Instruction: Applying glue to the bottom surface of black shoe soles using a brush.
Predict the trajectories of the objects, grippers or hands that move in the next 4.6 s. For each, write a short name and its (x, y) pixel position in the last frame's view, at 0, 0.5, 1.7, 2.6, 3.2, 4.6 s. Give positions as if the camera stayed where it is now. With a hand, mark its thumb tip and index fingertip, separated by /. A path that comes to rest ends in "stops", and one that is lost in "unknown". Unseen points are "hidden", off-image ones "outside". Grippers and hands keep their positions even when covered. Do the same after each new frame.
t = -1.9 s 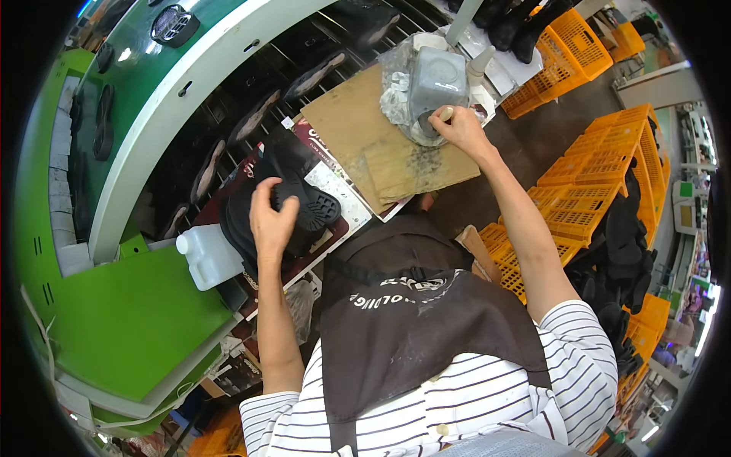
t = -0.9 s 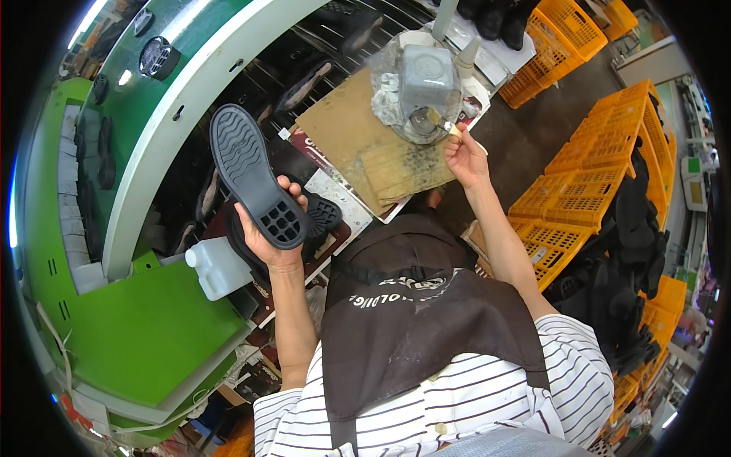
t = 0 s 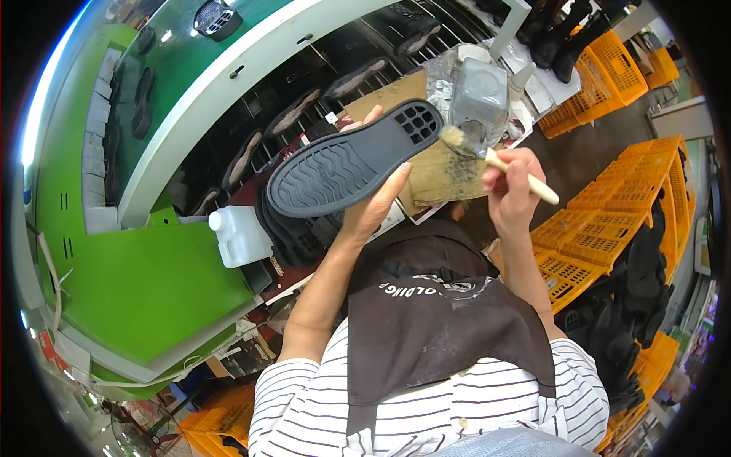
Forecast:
white-handled glue brush: (500, 163) (435, 190) (450, 141) (412, 206) (409, 206) (461, 151)
black shoe sole: (354, 160) (388, 171) (400, 182) (367, 162) (391, 194) (383, 197)
left hand: (408, 166)/(386, 124) (434, 173)/(408, 124) (367, 183)/(418, 186) (337, 144)/(385, 146) (382, 158)/(412, 171) (358, 162)/(406, 189)
right hand: (514, 162)/(499, 156) (427, 190)/(423, 181) (436, 141)/(430, 136) (397, 214)/(394, 206) (409, 227)/(401, 214) (456, 167)/(444, 157)

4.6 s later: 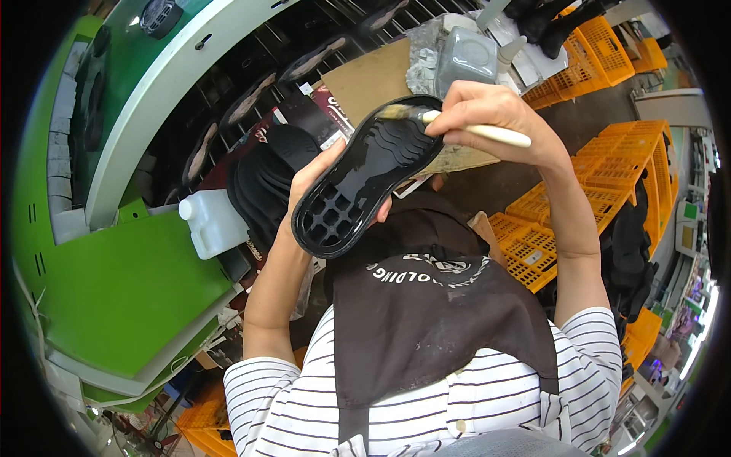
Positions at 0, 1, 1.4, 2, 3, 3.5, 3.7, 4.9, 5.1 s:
white-handled glue brush: (455, 123) (426, 113) (418, 188) (494, 124) (484, 101) (489, 102) (494, 115) (497, 121) (506, 134)
black shoe sole: (368, 175) (365, 159) (353, 147) (317, 107) (252, 3) outside stops
black shoe sole: (295, 149) (295, 149) (295, 149) (295, 149) (294, 158) (268, 166) (268, 146) (324, 131) (330, 128)
left hand: (338, 136)/(394, 165) (329, 144)/(381, 150) (322, 137)/(373, 145) (271, 104)/(344, 84) (326, 183)/(303, 166) (262, 176)/(269, 171) (240, 179)/(267, 149) (370, 147)/(341, 97) (391, 130)/(356, 80)
right hand: (449, 140)/(436, 130) (419, 124)/(407, 118) (410, 184)/(398, 179) (496, 128)/(481, 119) (473, 98)/(475, 98) (478, 95)/(476, 100) (501, 103)/(489, 109) (503, 116)/(494, 112) (519, 130)/(500, 121)

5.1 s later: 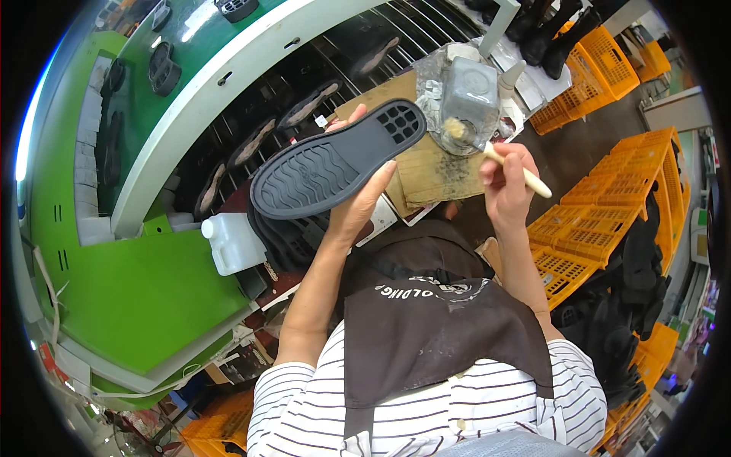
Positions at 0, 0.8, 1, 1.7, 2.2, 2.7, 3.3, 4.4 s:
white-handled glue brush: (500, 160) (411, 204) (421, 187) (442, 136) (416, 182) (405, 208) (408, 219) (449, 189)
black shoe sole: (338, 160) (392, 172) (380, 177) (392, 185) (370, 171) (358, 172) (376, 218) (373, 200)
left hand: (392, 162)/(359, 117) (425, 169)/(422, 133) (448, 215)/(446, 173) (367, 191)/(410, 183) (328, 164)/(382, 175) (331, 156)/(375, 156) (386, 182)/(411, 206) (345, 166)/(397, 196)
right hand: (511, 156)/(495, 148) (400, 203)/(392, 191) (408, 187)/(400, 175) (433, 131)/(421, 129) (404, 188)/(396, 182) (391, 215)/(386, 212) (410, 240)/(401, 229) (450, 208)/(436, 202)

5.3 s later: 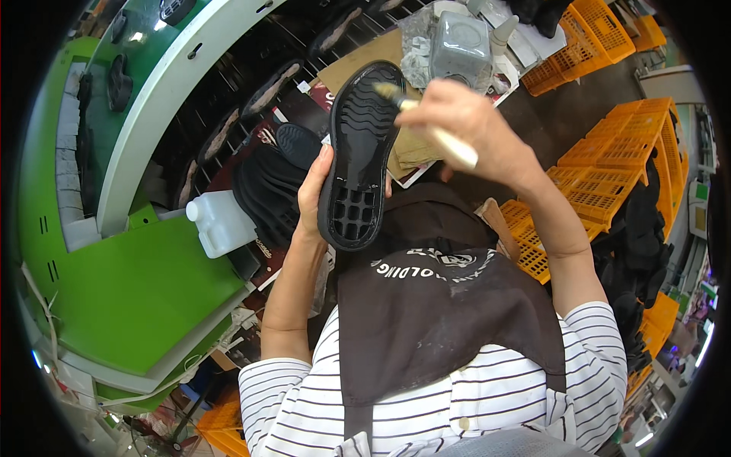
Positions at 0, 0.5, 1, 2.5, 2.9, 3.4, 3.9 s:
white-handled glue brush: (425, 121) (437, 95) (419, 97) (503, 81) (496, 104) (483, 98) (485, 75)
black shoe sole: (360, 155) (364, 157) (356, 149) outside outside outside outside
black shoe sole: (298, 145) (298, 145) (298, 145) (298, 145) (298, 145) (308, 148) (273, 120)
left hand: (319, 144)/(377, 150) (325, 144)/(385, 157) (322, 143)/(374, 153) outside (291, 45)/(277, 36) (348, 181)/(362, 157) (208, 156)/(219, 149)
right hand: (420, 133)/(409, 127) (422, 99)/(412, 93) (406, 97)/(398, 100) (498, 86)/(485, 78) (480, 102)/(471, 95) (464, 95)/(457, 91) (469, 71)/(475, 79)

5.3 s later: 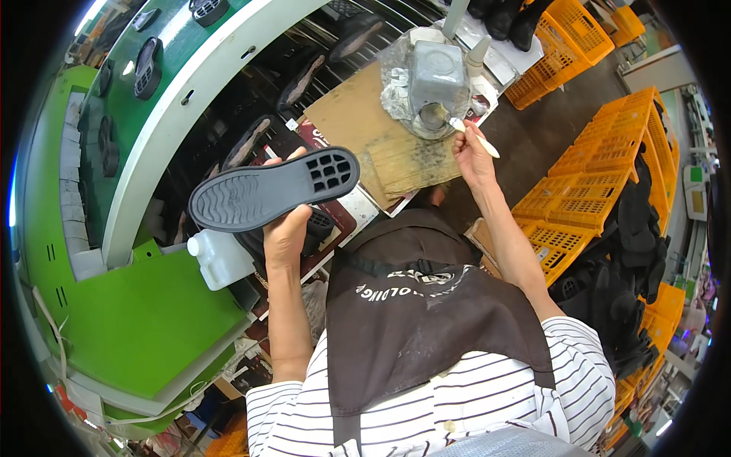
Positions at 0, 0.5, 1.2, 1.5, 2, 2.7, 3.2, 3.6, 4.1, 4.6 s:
white-handled glue brush: (466, 131) (461, 127) (434, 152) (401, 166) (373, 181) (380, 123) (377, 127) (372, 162) (366, 187) (369, 205)
black shoe sole: (274, 190) (287, 182) (321, 160) (335, 164) (351, 157) (361, 178) (343, 187) (333, 186) (309, 179) (309, 198)
left hand: (310, 206)/(281, 157) (330, 184)/(296, 146) (380, 158)/(334, 116) (404, 167)/(352, 119) (399, 157)/(377, 125) (392, 220)/(395, 185) (320, 199)/(361, 178) (294, 184)/(355, 182) (283, 167)/(335, 159) (294, 163)/(338, 161)
right hand: (469, 128)/(463, 123) (474, 124)/(467, 123) (425, 149)/(419, 141) (392, 162)/(383, 157) (357, 179)/(349, 175) (366, 124)/(357, 123) (361, 126)/(353, 129) (356, 166)/(349, 166) (351, 194)/(346, 196) (350, 214)/(345, 212)

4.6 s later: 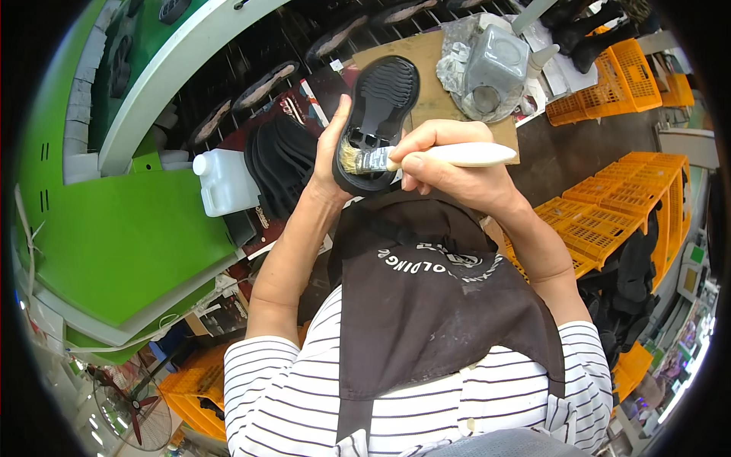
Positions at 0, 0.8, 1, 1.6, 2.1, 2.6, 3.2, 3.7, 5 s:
white-handled glue brush: (426, 158) (433, 179) (431, 173) (481, 163) (478, 155) (498, 122) (457, 139) (480, 106) (442, 121)
black shoe sole: (375, 126) (414, 195) (420, 199) (411, 182) (398, 159) (405, 155) (399, 140) (391, 138) (384, 140)
left hand: (345, 96)/(395, 106) (423, 177)/(434, 187) (424, 186)/(432, 199) (411, 140)/(423, 191) (383, 111)/(431, 158) (380, 121)/(423, 150) (364, 115)/(420, 136) (355, 122)/(403, 135) (355, 123)/(397, 132)
right hand: (404, 161)/(396, 158) (435, 210)/(418, 193) (436, 202)/(419, 194) (485, 188)/(472, 185) (478, 171)/(464, 166) (476, 126)/(475, 123) (449, 152)/(437, 146) (457, 119)/(446, 111) (432, 132)/(420, 123)

